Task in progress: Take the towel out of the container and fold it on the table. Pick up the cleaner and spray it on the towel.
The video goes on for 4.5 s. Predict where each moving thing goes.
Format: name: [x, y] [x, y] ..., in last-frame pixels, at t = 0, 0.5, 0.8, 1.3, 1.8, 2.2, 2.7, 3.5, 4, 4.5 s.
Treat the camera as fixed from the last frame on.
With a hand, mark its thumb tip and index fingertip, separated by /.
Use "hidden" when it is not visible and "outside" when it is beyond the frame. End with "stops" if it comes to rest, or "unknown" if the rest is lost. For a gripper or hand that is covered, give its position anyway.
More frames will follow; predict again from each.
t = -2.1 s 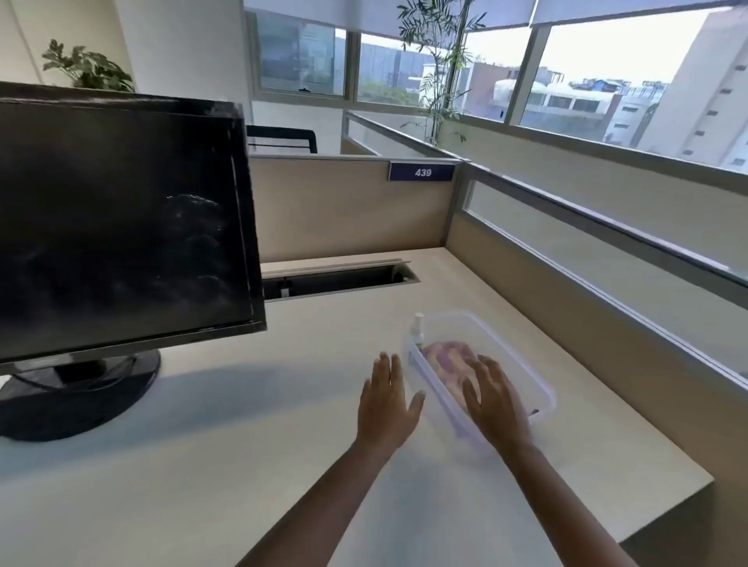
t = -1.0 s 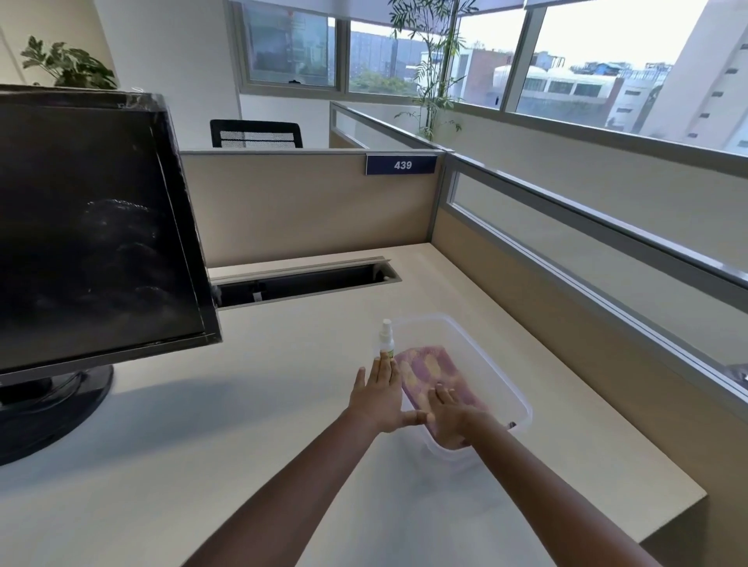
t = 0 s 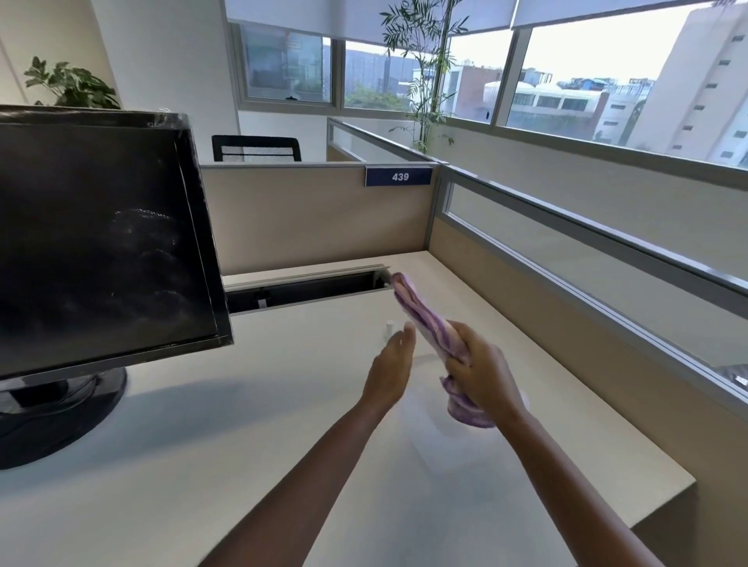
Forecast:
purple and cream patterned towel: [445, 345] [349, 389] [309, 430] [298, 455] [310, 458] [308, 449] stops
small white spray bottle with green label: [389, 334] [389, 334] [389, 334] [389, 334] [389, 334] [389, 334] [391, 343] [353, 376] [333, 406] [346, 416]
left hand: [410, 323]/[414, 329] [331, 335]/[342, 336] [280, 367]/[298, 381] [296, 431]/[275, 396] [312, 419]/[298, 390] [373, 367]/[359, 340] [394, 373]/[382, 348] [345, 315]/[358, 314] [322, 350]/[336, 352] [284, 385]/[291, 374]
right hand: [451, 353]/[437, 325] [376, 355]/[381, 333] [341, 393]/[333, 398] [333, 417]/[336, 394] [328, 419]/[329, 394] [404, 343]/[404, 324] [389, 352]/[392, 346] [345, 370]/[343, 355] [314, 408]/[314, 390] [327, 415]/[319, 369]

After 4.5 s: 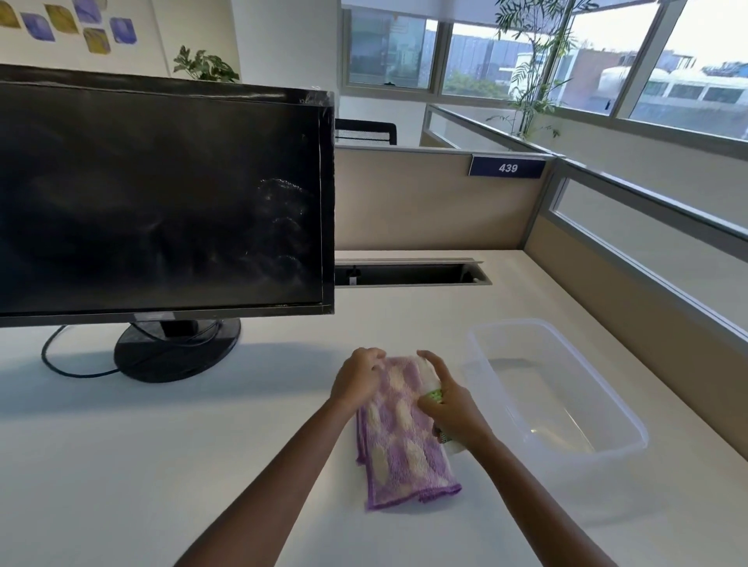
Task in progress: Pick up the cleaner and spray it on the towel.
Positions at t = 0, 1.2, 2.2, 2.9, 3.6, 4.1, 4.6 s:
small white spray bottle with green label: [437, 403] [445, 424] [451, 473] [449, 451] [468, 395] stops
left hand: [379, 361]/[385, 351] [362, 403]/[358, 390] [361, 411]/[357, 398] [364, 409]/[362, 401] [370, 408]/[358, 395] [370, 411]/[359, 397] [379, 417]/[374, 417]
right hand: [418, 397]/[415, 352] [433, 427]/[434, 384] [439, 469]/[427, 427] [431, 449]/[428, 405] [448, 384]/[468, 374] [450, 417]/[468, 399] [438, 441]/[449, 426]

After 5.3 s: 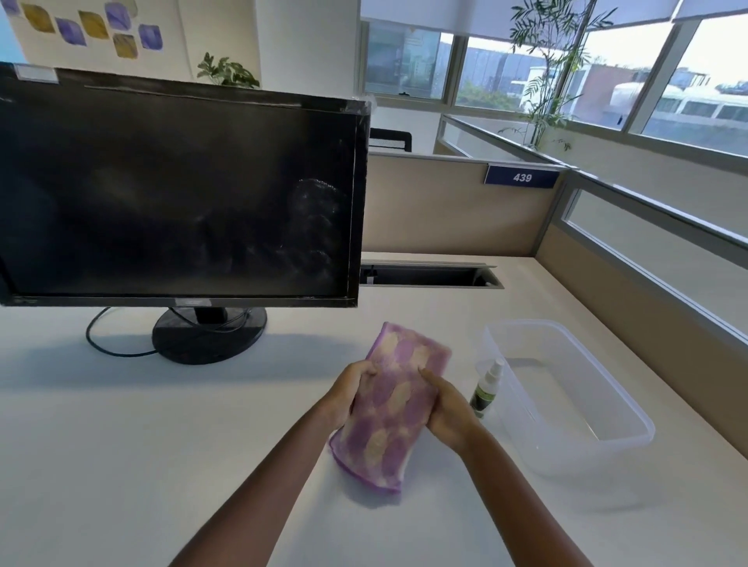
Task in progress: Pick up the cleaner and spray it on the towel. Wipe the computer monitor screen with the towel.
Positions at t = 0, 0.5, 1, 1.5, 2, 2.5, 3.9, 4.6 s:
purple and cream patterned towel: [392, 406] [285, 380] [145, 361] [85, 292] [79, 264] outside outside [47, 228]
left hand: [377, 372]/[393, 381] [267, 329]/[278, 341] [110, 310]/[126, 325] [120, 297]/[115, 241] [99, 242]/[121, 230] outside outside outside
right hand: [415, 370]/[402, 371] [313, 327]/[300, 335] [181, 321]/[176, 312] [49, 250]/[79, 249] [45, 207]/[85, 163] outside/[3, 47] outside [7, 230]/outside

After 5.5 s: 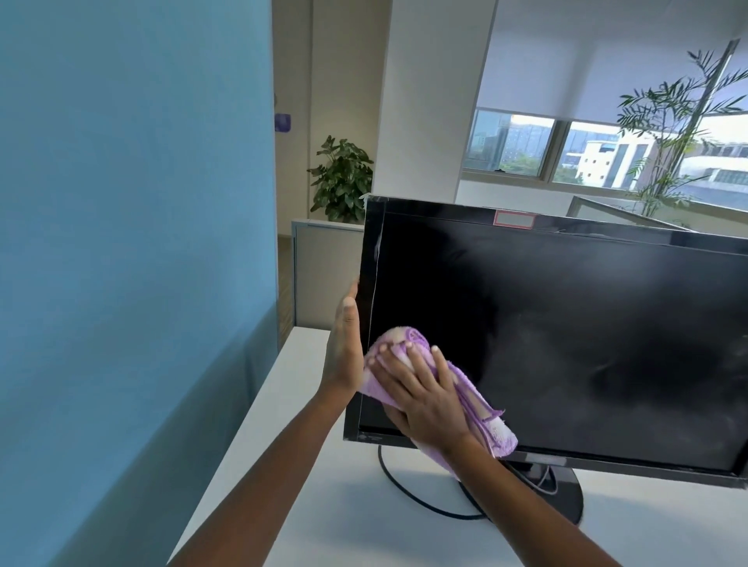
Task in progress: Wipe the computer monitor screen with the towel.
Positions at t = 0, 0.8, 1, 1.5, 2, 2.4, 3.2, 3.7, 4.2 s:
purple and cream patterned towel: [438, 397] [431, 428] [436, 443] [489, 334] [457, 424] [501, 335] [498, 332] [473, 382] [500, 359]
left hand: [348, 304]/[355, 277] [334, 336]/[352, 311] [338, 339]/[352, 313] [347, 334]/[356, 312] [350, 336]/[353, 312] [422, 267]/[405, 213] [427, 218]/[416, 191] [425, 218]/[414, 197] [427, 217]/[417, 198]
right hand: [386, 392]/[377, 353] [389, 426]/[372, 392] [392, 452]/[368, 420] [463, 301]/[452, 264] [418, 428]/[394, 394] [468, 315]/[452, 287] [461, 328]/[433, 292] [434, 389]/[410, 349] [472, 344]/[435, 322]

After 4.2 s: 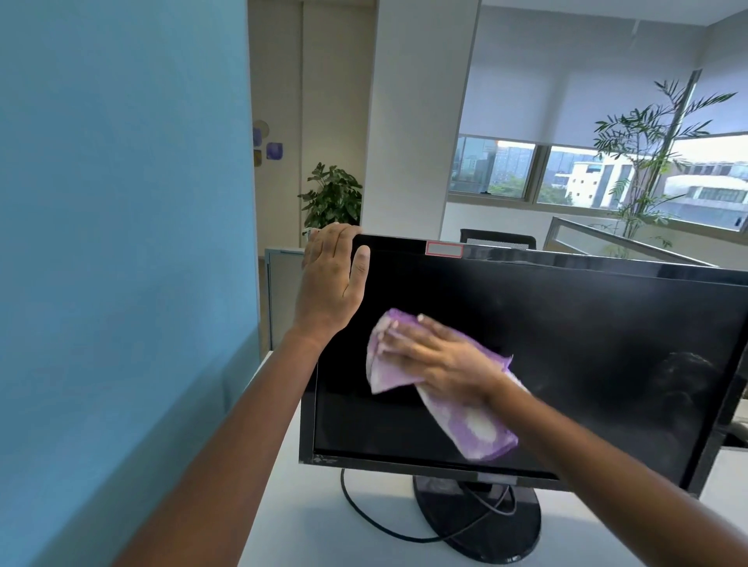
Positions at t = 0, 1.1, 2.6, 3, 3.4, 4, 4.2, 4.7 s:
purple and cream patterned towel: [444, 380] [460, 352] [423, 383] [484, 371] [495, 352] [468, 434] [505, 369] [513, 373]
left hand: [360, 249]/[358, 230] [350, 250]/[353, 237] [361, 248]/[354, 240] [405, 255]/[384, 228] [418, 251]/[408, 235] [423, 250]/[411, 237] [445, 251]/[419, 239] [479, 259]/[436, 238]
right hand: [418, 366]/[384, 346] [467, 301]/[496, 276] [382, 380]/[375, 335] [461, 349]/[447, 310] [451, 326]/[464, 287] [438, 430]/[405, 406] [474, 359]/[449, 323] [472, 361]/[464, 321]

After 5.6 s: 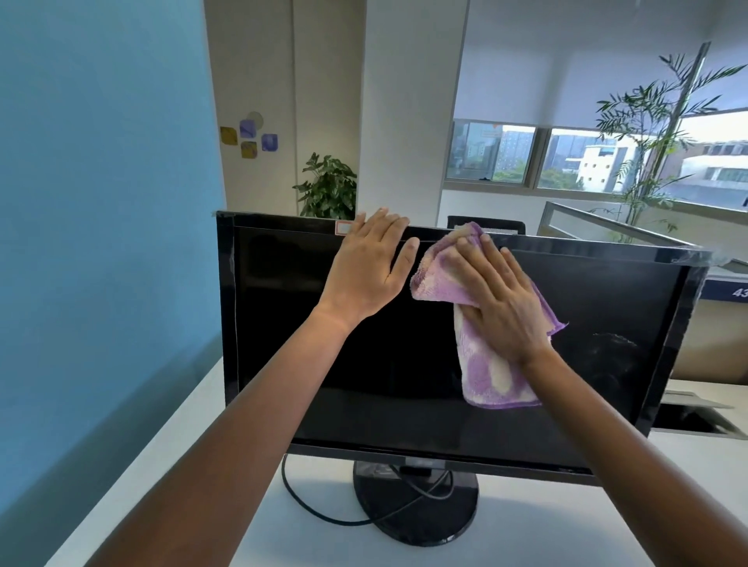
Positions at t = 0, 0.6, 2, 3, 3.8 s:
purple and cream patterned towel: [489, 316] [451, 443] [519, 380] [507, 445] [603, 358]
left hand: [409, 238]/[404, 216] [410, 242]/[402, 223] [438, 244]/[424, 218] [491, 243]/[480, 228] [532, 245]/[522, 233]
right hand: [454, 289]/[457, 243] [421, 456]/[391, 430] [490, 363]/[463, 335] [476, 444]/[444, 416] [618, 319]/[655, 291]

